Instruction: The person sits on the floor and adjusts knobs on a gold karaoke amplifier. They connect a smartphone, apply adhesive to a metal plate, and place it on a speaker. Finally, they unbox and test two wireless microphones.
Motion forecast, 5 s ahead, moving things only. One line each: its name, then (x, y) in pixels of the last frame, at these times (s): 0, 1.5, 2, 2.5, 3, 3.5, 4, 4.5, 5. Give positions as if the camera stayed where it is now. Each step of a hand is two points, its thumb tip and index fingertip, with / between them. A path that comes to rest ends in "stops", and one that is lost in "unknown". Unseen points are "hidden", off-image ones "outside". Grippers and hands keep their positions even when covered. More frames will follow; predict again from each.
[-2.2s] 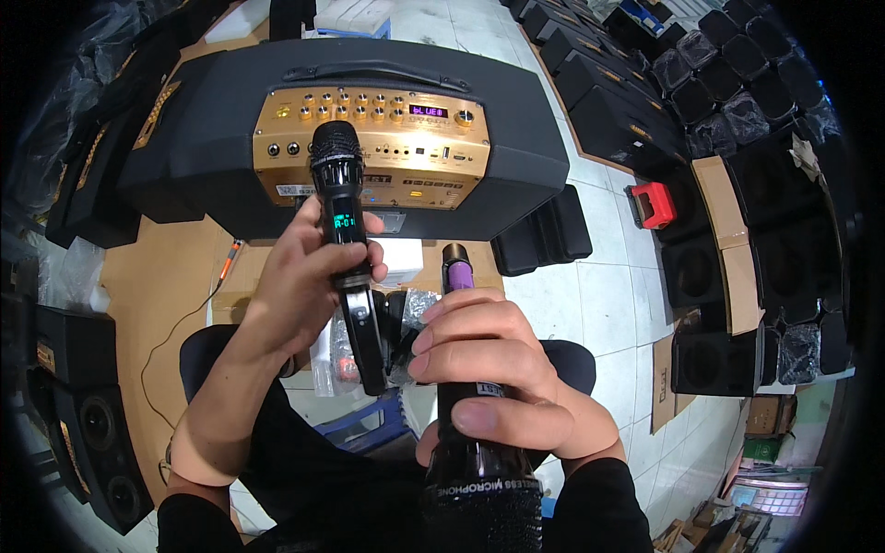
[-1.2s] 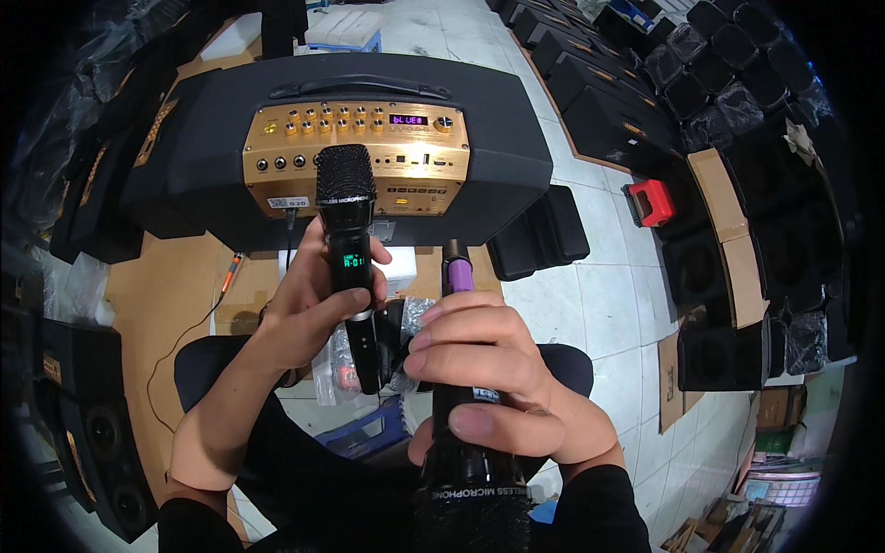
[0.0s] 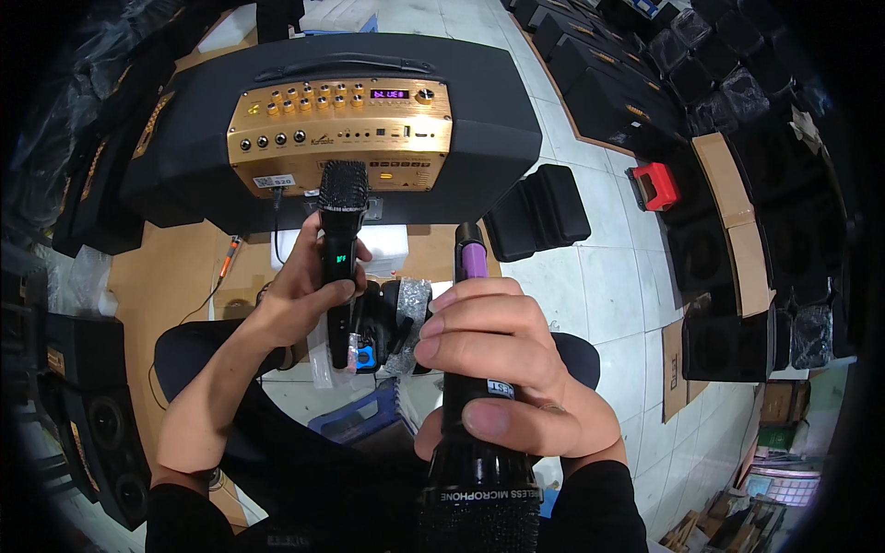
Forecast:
black wireless microphone with green display: (340, 263) (377, 327) stops
black wireless microphone: (478, 401) (614, 225) (559, 196) (355, 303) (339, 283) (331, 284) (366, 297) (406, 320) (391, 325)
purple cylindrical battery: (474, 263) hidden hidden (314, 226) (324, 202) (319, 218) (378, 260) (430, 353) (447, 380)
left hand: (352, 291)/(344, 212) (409, 102)/(420, 66) (403, 98)/(405, 61) (331, 210)/(387, 224) (351, 216)/(387, 219) (327, 226)/(371, 225) (378, 262)/(390, 252) (413, 271)/(416, 274) (402, 312)/(382, 305)
right hand: (426, 412)/(452, 403) (555, 203)/(588, 163) (512, 188)/(546, 135) (413, 302)/(358, 277) (425, 96)/(435, 78) (437, 127)/(442, 111) (395, 222)/(410, 197) (421, 232)/(449, 210) (441, 365)/(449, 362)

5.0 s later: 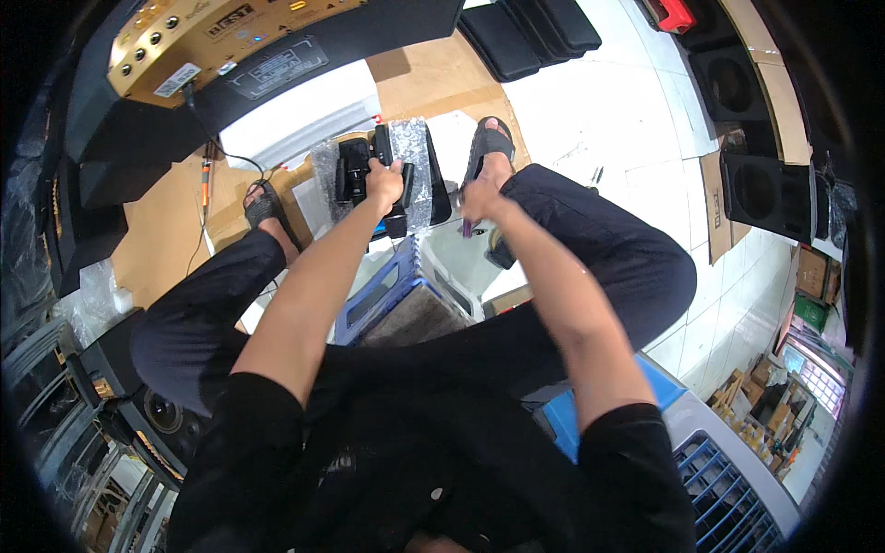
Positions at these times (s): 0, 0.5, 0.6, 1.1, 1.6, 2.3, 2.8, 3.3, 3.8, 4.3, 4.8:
purple cylindrical battery: (467, 225) (469, 265) stops
left hand: (398, 163)/(375, 163) (362, 192)/(347, 182) (354, 204)/(335, 193) (354, 218)/(332, 210) (352, 218)/(329, 210) (352, 220)/(330, 210) (355, 216)/(332, 207) (355, 217)/(331, 209) (354, 218)/(330, 210) (355, 217)/(332, 208) (367, 223)/(348, 220)
right hand: (458, 211)/(467, 204) (499, 259)/(502, 264) (505, 274)/(512, 277) (492, 258)/(495, 267) (500, 258)/(507, 265) (513, 242)/(520, 252) (522, 225)/(538, 235) (512, 238)/(521, 253) (511, 241)/(518, 253) (516, 242)/(522, 253) (512, 236)/(521, 254)

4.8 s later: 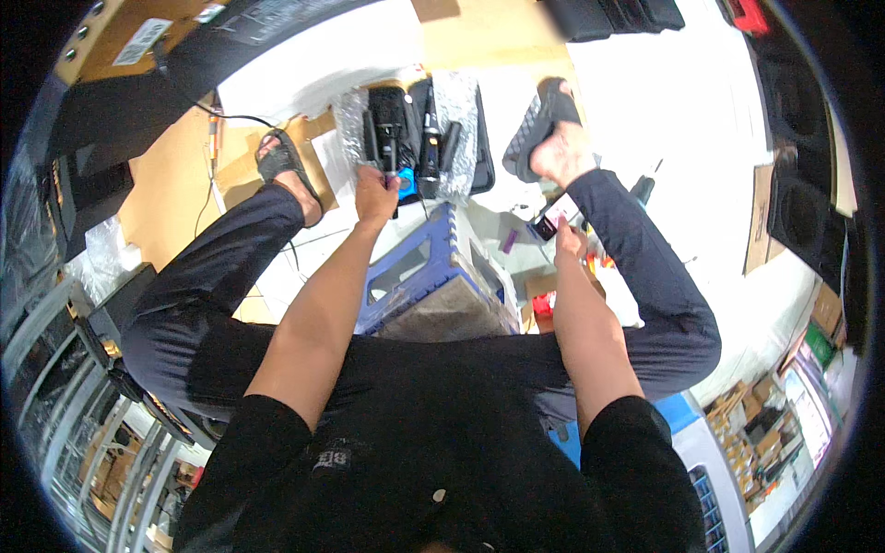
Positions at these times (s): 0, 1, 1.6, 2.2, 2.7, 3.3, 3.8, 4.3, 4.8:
black wireless microphone with green display: (390, 152) (384, 146) (388, 142) (383, 146) (239, 267) (73, 179) (63, 198) (46, 208) (62, 274)
purple cylindrical battery: (391, 181) (384, 170) (394, 168) (385, 160) (236, 253) (75, 81) hidden (197, 7) (349, 16)
left hand: (399, 179)/(378, 173) (400, 172)/(380, 163) (405, 169)/(385, 159) (398, 160)/(380, 161) (282, 200)/(297, 192) (181, 72)/(251, 63) (201, 24)/(280, 55) (176, 13)/(267, 51) unknown

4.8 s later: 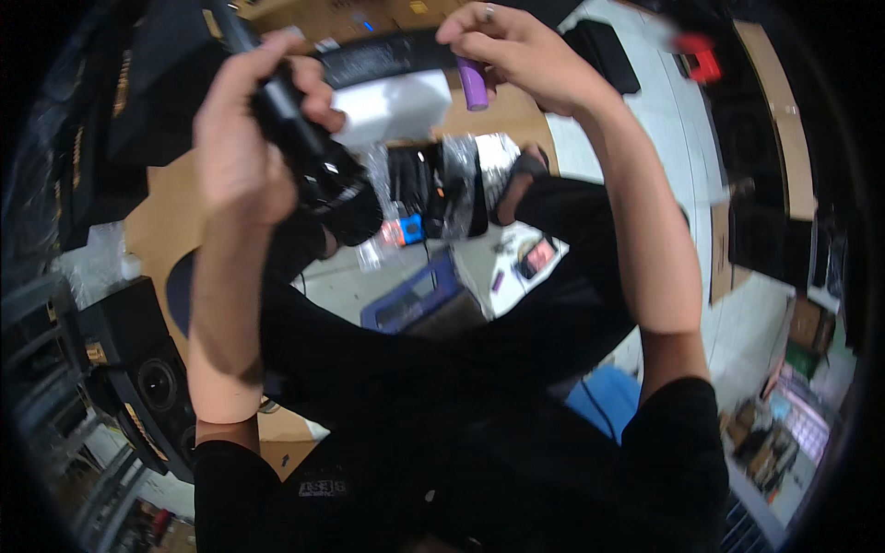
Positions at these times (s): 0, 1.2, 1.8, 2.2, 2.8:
black wireless microphone with green display: (288, 122) (302, 169) (312, 158) stops
purple cylindrical battery: (473, 83) (504, 175) stops
left hand: (268, 40)/(300, 43) (302, 111)/(315, 97) (314, 107)/(325, 97) stops
right hand: (457, 48)/(446, 45) (536, 269)/(540, 275) stops

